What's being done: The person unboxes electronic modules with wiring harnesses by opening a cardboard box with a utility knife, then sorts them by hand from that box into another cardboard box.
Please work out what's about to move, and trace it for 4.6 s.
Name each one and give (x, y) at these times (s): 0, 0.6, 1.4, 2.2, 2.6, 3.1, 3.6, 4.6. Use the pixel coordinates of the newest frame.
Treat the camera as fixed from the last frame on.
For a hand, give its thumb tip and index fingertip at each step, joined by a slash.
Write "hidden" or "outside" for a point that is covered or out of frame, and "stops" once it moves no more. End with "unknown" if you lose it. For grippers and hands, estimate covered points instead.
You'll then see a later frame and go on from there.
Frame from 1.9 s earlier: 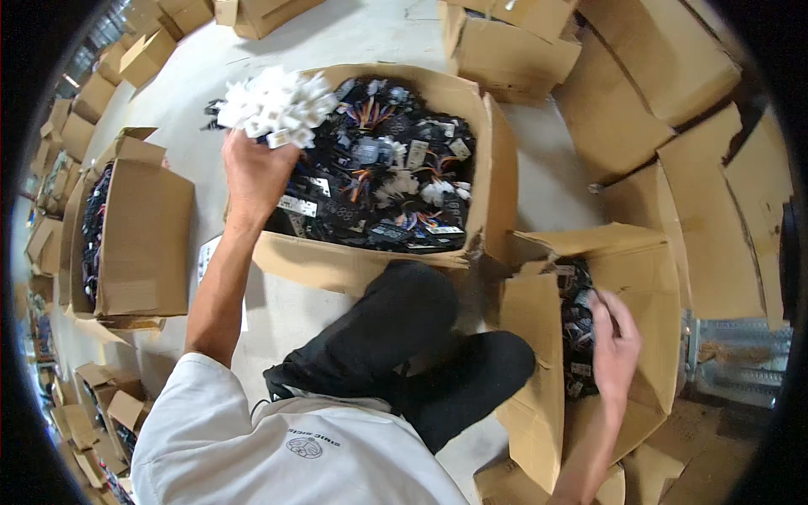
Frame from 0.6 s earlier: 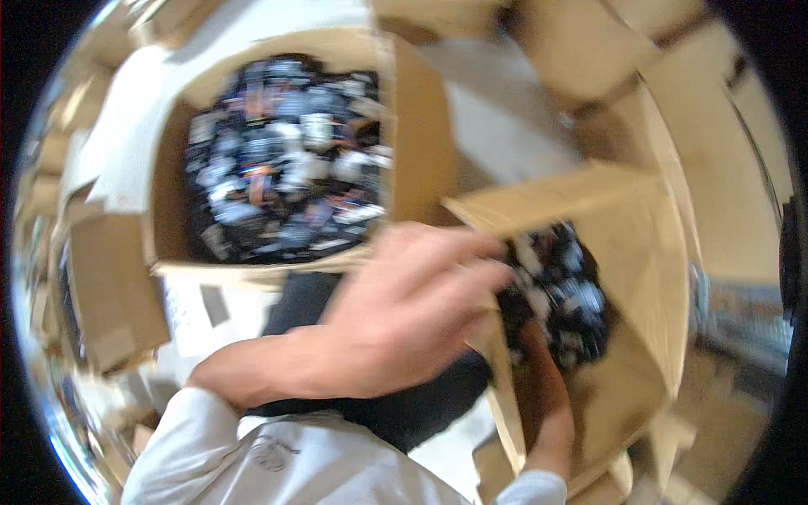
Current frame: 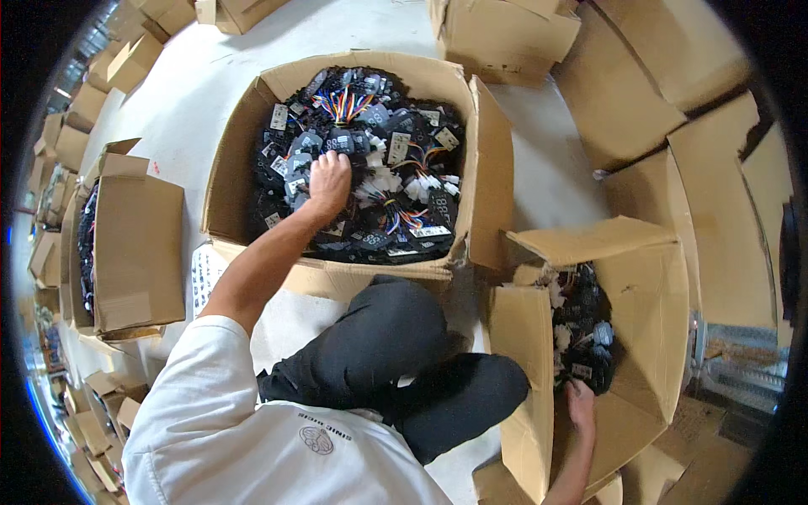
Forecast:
bundle of black wired modules with white connectors: (331, 158) (513, 183) (536, 400) (532, 393) (560, 394) hidden hidden hidden
bundle of black wired modules with white connectors: (427, 154) (427, 154) (427, 154) (427, 154) (427, 154) (422, 146) (635, 308) (565, 380)
left hand: (337, 170)/(334, 164) (492, 211)/(515, 166) (546, 367)/(589, 336) (535, 361)/(577, 328) (489, 237)/(497, 220) (405, 164)/(426, 158) (630, 313)/(652, 266) (377, 181)/(373, 167)
right hand: (569, 381)/(570, 379) (555, 300)/(603, 238) (535, 397)/(546, 392) (522, 380)/(527, 392) (543, 399)/(547, 403) (564, 390)/(569, 384) (601, 336)/(656, 265) (559, 400)/(569, 387)

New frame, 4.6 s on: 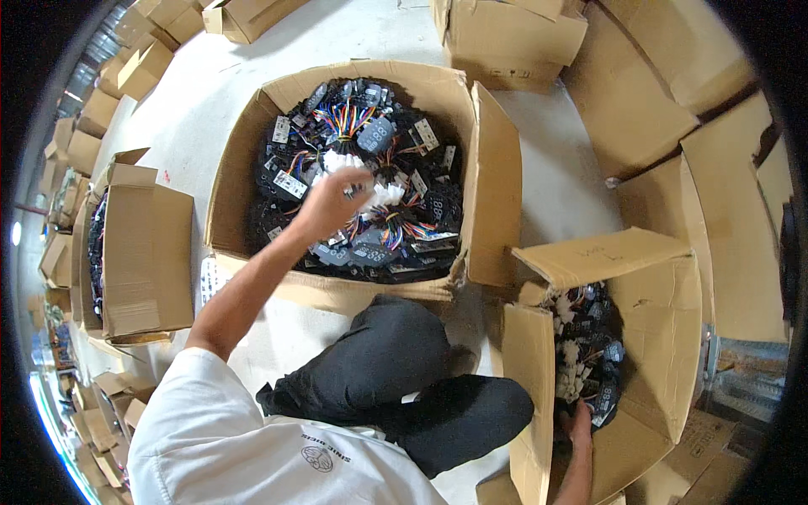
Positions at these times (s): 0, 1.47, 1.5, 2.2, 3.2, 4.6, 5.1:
bundle of black wired modules with white connectors: (346, 124) (607, 328) (599, 323) (580, 317) stops
bundle of black wired modules with white connectors: (297, 170) (297, 170) (297, 170) (311, 167) (676, 436) (583, 380) hidden
left hand: (381, 192)/(377, 178) (528, 328)/(559, 300) (529, 326)/(560, 298) (330, 158)/(336, 150) (609, 371)/(670, 300) (586, 376)/(617, 336) (396, 217)/(409, 211)
right hand: (567, 418)/(578, 404) (596, 340)/(597, 335) (588, 332)/(594, 329) (573, 404)/(579, 395) (634, 343)/(644, 298) (554, 351)/(555, 345) (567, 383)/(571, 375)

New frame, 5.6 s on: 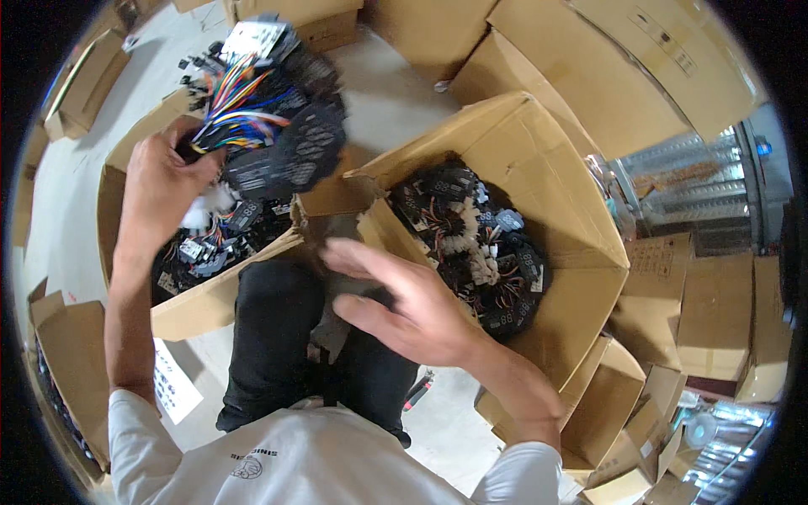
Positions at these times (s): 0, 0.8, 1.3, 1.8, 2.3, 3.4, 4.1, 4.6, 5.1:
bundle of black wired modules with white connectors: (252, 126) (515, 177) (481, 182) (472, 170) stops
bundle of black wired modules with white connectors: (217, 156) (217, 156) (217, 156) (220, 158) (193, 143) (506, 222) (499, 214) stops
bundle of black wired modules with white connectors: (206, 234) (206, 234) (206, 234) (206, 234) (206, 234) (206, 234) (227, 230) (217, 224) (489, 100)
left hand: (217, 158)/(213, 137) (466, 292)/(483, 246) (448, 279)/(464, 240) (242, 168)/(228, 175) (185, 132)/(197, 135) (420, 308)/(434, 261) (234, 186)/(227, 195) (222, 202)/(203, 191) (449, 195)/(494, 133)
right hand: (349, 298)/(344, 249) (517, 189)/(504, 193) (481, 222)/(484, 206) (468, 280)/(462, 277) (449, 275)/(449, 267) (483, 233)/(510, 219) (506, 311)/(510, 295) (500, 304)/(501, 298) (441, 233)/(452, 175)

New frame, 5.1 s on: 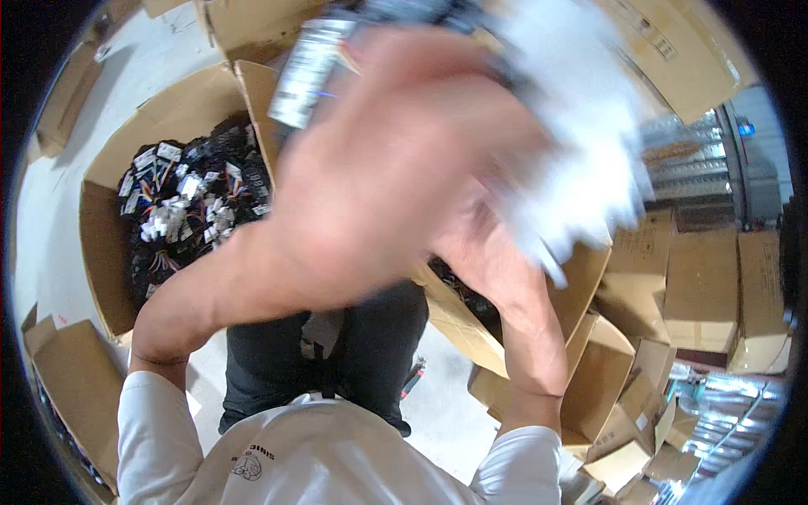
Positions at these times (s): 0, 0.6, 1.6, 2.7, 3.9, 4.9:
bundle of black wired modules with white connectors: (467, 95) (458, 259) hidden hidden hidden hidden
bundle of black wired modules with white connectors: hidden hidden (144, 234) (516, 243) hidden (518, 228)
bundle of black wired modules with white connectors: (154, 187) (154, 187) (154, 187) (142, 196) (488, 189) (447, 182)
left hand: (431, 189)/(475, 129) (203, 195)/(206, 165) (143, 235)/(137, 216) (152, 208)/(146, 211) (438, 310)/(455, 224) (183, 201)/(180, 204)
right hand: (423, 223)/(430, 166) (473, 267)/(475, 264) (402, 244)/(404, 218) (514, 263)/(523, 245) (476, 191)/(465, 188) (462, 208)/(467, 185)

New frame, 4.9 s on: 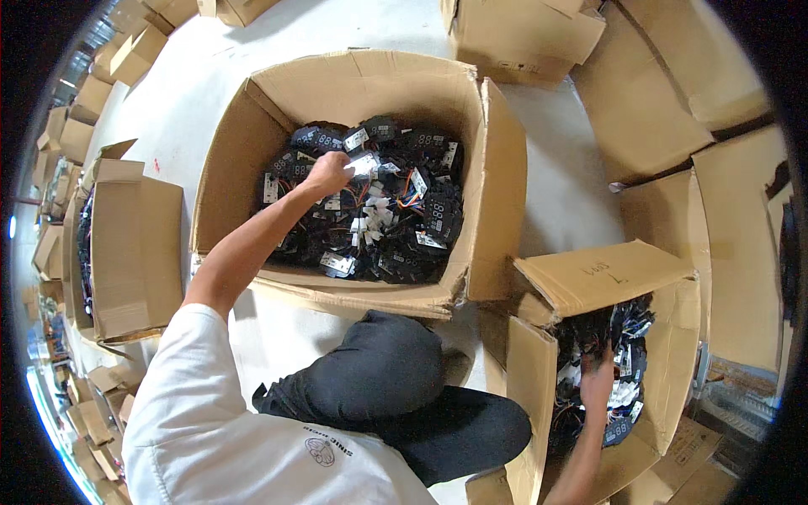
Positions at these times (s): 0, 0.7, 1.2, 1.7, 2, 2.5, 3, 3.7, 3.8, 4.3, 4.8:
bundle of black wired modules with white connectors: (338, 189) (348, 193) (447, 158) (628, 488) (566, 444) (581, 429) (576, 440) (576, 440) (576, 440) (576, 440) hidden
bundle of black wired modules with white connectors: (410, 202) (410, 202) (410, 202) (410, 202) (410, 202) (410, 202) (419, 200) (654, 407) (649, 418) (610, 375) (570, 330)
left hand: (356, 171)/(351, 169) (348, 197)/(359, 177) (425, 178)/(408, 132) (576, 366)/(630, 344) (490, 277)/(526, 248) (371, 206)/(367, 200) (402, 210)/(401, 198) (553, 466)/(603, 427) (546, 476)/(601, 444) (569, 380)/(578, 348) (533, 341)/(546, 307)
right hand: (590, 360)/(607, 342) (568, 405)/(585, 389) (602, 399)/(649, 359) (618, 472)/(634, 458) (558, 438)/(585, 417) (570, 424)/(572, 431) (562, 450)/(570, 445) (628, 446)/(634, 397) (655, 429)/(646, 410) (604, 409)/(609, 389) (564, 345)/(570, 338)

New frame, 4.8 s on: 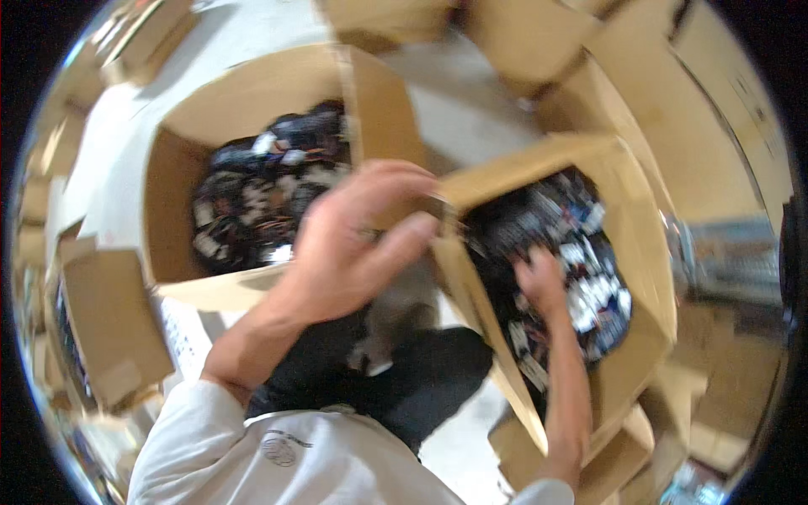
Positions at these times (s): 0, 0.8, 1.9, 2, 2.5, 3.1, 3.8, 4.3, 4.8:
bundle of black wired modules with white connectors: (524, 246) (553, 263) hidden hidden hidden hidden hidden hidden hidden
bundle of black wired modules with white connectors: hidden (349, 216) (633, 224) (659, 244) (635, 264) (604, 249) stops
bundle of black wired modules with white connectors: hidden (281, 221) (281, 221) (281, 221) (281, 221) (299, 235) (408, 234) (616, 345) (579, 318)
left hand: (421, 224)/(424, 190) (341, 194)/(343, 195) (550, 276)/(566, 224) (589, 340)/(626, 297) (272, 139)/(273, 135) (318, 224)/(306, 220) (274, 269)/(314, 167) (609, 346)/(609, 307) (240, 151)/(239, 153)
right hand: (520, 261)/(526, 254) (537, 271)/(538, 263) (596, 254)/(579, 230) (647, 266)/(639, 248) (598, 274)/(616, 277) (567, 307)/(577, 297) (428, 320)/(527, 238) (618, 352)/(629, 340) (552, 332)/(577, 311)

